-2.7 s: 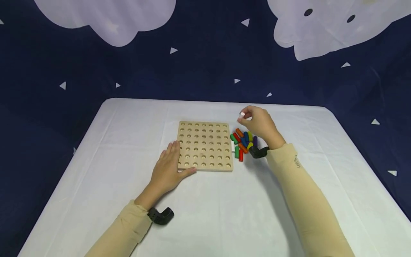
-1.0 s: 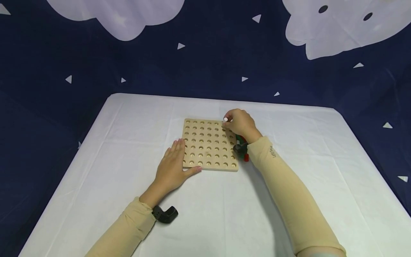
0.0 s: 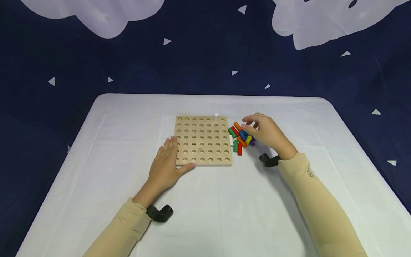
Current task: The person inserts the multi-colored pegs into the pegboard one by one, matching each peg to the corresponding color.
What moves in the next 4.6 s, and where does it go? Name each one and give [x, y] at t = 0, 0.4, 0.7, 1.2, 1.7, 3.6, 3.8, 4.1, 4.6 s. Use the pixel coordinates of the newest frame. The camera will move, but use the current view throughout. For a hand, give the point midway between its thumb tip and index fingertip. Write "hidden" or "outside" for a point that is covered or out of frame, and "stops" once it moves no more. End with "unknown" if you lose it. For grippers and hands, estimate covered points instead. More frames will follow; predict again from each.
white peg: [232, 141] [232, 141] [232, 141] [232, 140] [232, 140] [232, 109] [228, 110] [225, 113] [223, 115]
right hand: [243, 123] [240, 132] [234, 137] [232, 144] [234, 145] [231, 114] [228, 113] [225, 115] [223, 118]

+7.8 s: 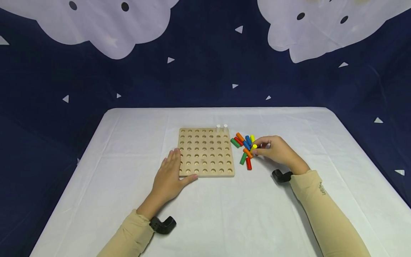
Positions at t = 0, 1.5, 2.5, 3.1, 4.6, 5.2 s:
yellow peg: [254, 148] [230, 126] [219, 131] stops
right hand: [252, 151] [229, 128] [217, 133] [218, 135] [254, 140] [255, 141]

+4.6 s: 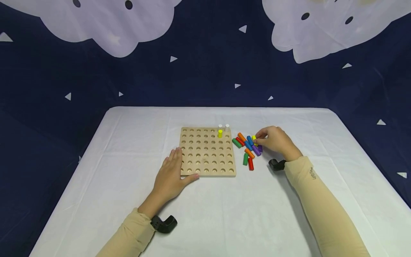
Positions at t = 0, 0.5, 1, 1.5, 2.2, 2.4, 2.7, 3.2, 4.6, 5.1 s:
yellow peg: [254, 138] [254, 139] [255, 140] [256, 139] [251, 130] [246, 129] [235, 129] [229, 132] stops
right hand: [256, 140] [257, 141] [257, 140] [257, 140] [251, 133] [246, 131] [235, 131] [229, 133] [261, 136] [265, 147]

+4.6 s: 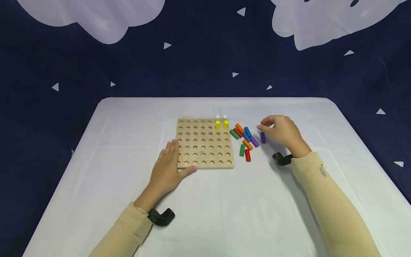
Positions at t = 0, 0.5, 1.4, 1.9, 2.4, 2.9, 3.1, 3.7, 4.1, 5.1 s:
purple peg: [263, 138] [262, 135] [259, 135] [250, 124] [230, 125] [221, 128] [220, 129] stops
right hand: [260, 127] [263, 138] [260, 137] [249, 127] [230, 128] [220, 130] [219, 132] [218, 134] [229, 126] [253, 142]

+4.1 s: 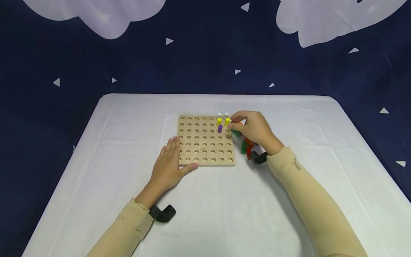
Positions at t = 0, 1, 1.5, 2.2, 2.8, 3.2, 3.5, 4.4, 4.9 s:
purple peg: hidden [254, 137] [254, 139] [255, 139] [251, 127] [239, 124] [232, 124] [228, 127] [228, 128]
right hand: [230, 123] [255, 139] [256, 141] [256, 141] [251, 131] [239, 128] [231, 128] [228, 131] [228, 131]

